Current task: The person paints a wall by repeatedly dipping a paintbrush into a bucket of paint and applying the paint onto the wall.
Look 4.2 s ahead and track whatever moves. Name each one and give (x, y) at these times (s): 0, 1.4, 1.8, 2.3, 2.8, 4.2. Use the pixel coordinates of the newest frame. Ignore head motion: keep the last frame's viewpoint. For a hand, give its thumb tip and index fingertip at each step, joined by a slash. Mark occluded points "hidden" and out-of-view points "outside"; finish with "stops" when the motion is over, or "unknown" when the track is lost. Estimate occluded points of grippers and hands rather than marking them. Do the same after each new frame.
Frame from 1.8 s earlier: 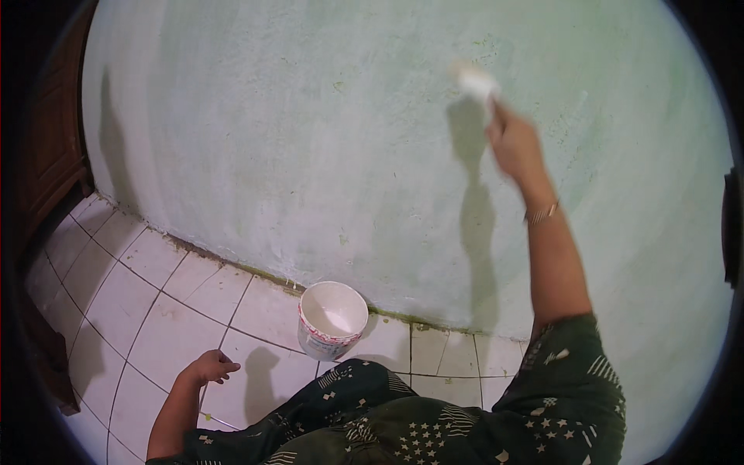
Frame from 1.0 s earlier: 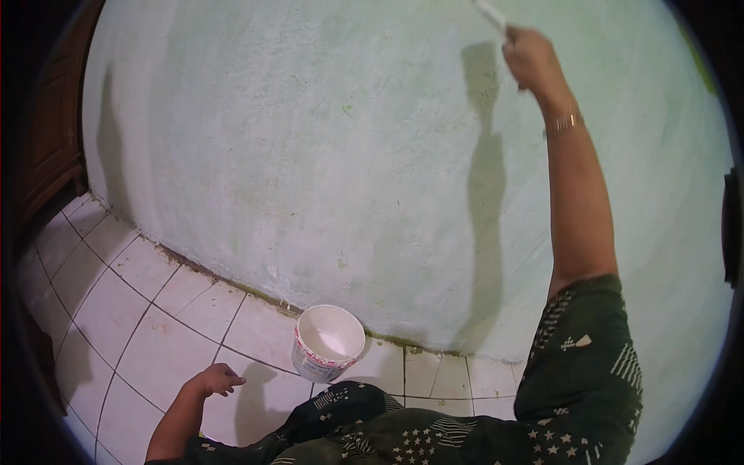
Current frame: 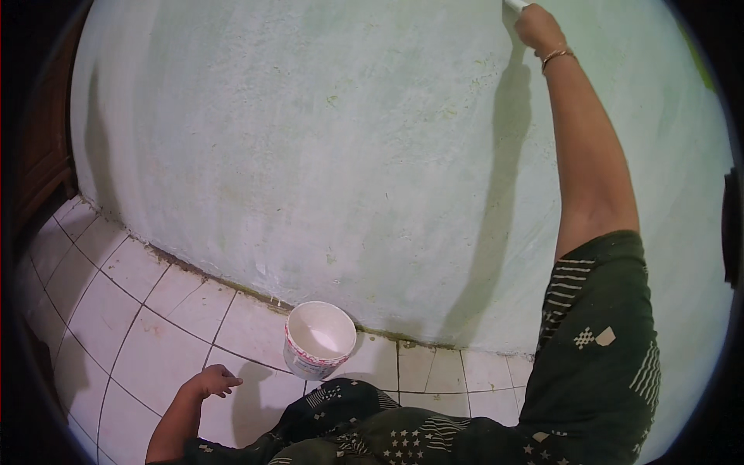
white paintbrush: (516, 5) (446, 240) (452, 231) (358, 304) (314, 336) (337, 327)
left hand: (241, 382)/(234, 385) (228, 389)/(220, 389) (228, 389)/(220, 389) (232, 389)/(222, 390) (231, 393)/(221, 394) (238, 398)/(229, 401)
right hand: (525, 25)/(525, 22) (453, 272)/(457, 248) (448, 267)/(457, 241) (381, 326)/(384, 315) (328, 332)/(331, 333) (365, 335)/(366, 339)

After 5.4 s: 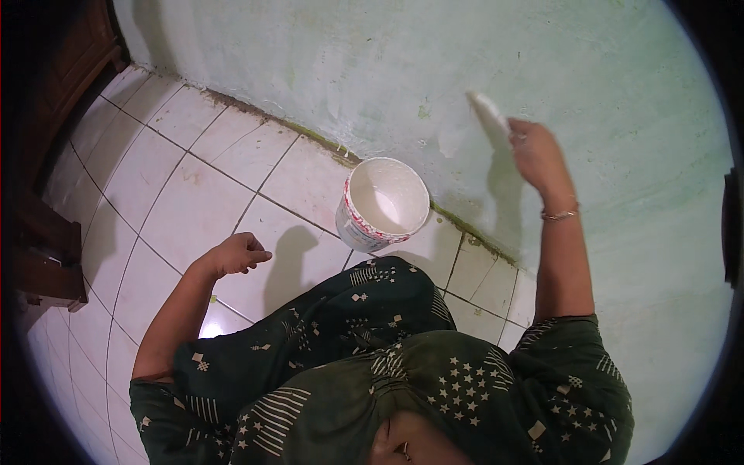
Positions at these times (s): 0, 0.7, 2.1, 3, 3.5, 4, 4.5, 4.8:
white paintbrush: (491, 115) (512, 110) (411, 192) (409, 225) (405, 225) (457, 200) (506, 159) (437, 201)
left hand: (270, 258)/(258, 257) (261, 257)/(252, 257) (262, 265)/(252, 264) (312, 215)/(301, 219) (337, 209)/(321, 219) (349, 203)/(329, 212) (331, 219)/(312, 231) (342, 215)/(325, 227)
right hand: (512, 138)/(506, 127) (534, 151)/(528, 140) (437, 213)/(443, 208) (410, 244)/(410, 227) (415, 262)/(407, 248) (455, 231)/(454, 218) (505, 184)/(506, 176) (444, 213)/(444, 209)

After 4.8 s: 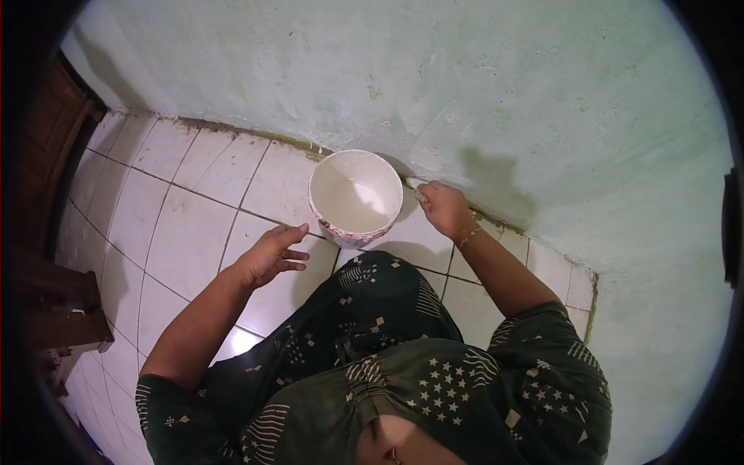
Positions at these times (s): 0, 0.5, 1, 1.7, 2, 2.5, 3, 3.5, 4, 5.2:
white paintbrush: (415, 185) (457, 119) (444, 102) (400, 126) (379, 146) (353, 160) (374, 68) (362, 78) (358, 125) (342, 81)
white paint bucket with red print: (355, 198) (355, 198) (355, 198) (320, 209) (260, 230) (252, 236) stops
left hand: (304, 225)/(301, 235) (288, 232)/(288, 242) (308, 206)/(314, 217) (247, 179)/(280, 212) (187, 224)/(221, 247) (215, 317)/(208, 310) (240, 321)/(221, 305) (244, 321)/(213, 293) (242, 318)/(214, 291) unknown
right hand: (425, 196)/(425, 192) (465, 158)/(469, 150) (452, 136)/(451, 125) (409, 154)/(409, 146) (390, 154)/(388, 151) (366, 161)/(364, 158) (389, 92)/(386, 80) (386, 115)/(372, 102) (385, 167)/(376, 162) (385, 109)/(364, 115)

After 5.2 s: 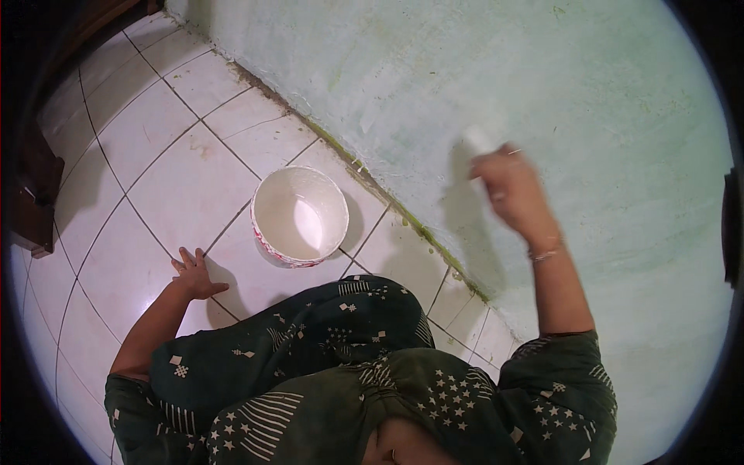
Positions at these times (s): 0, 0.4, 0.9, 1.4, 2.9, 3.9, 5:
white paintbrush: (479, 142) (488, 132) (411, 192) (464, 160) (627, 128) (615, 80) (602, 28)
right hand: (495, 177)/(483, 174) (503, 158)/(493, 148) (424, 209)/(417, 204) (479, 187)/(473, 179) (600, 168)/(602, 152) (588, 106)/(591, 93) (577, 44)/(576, 36)

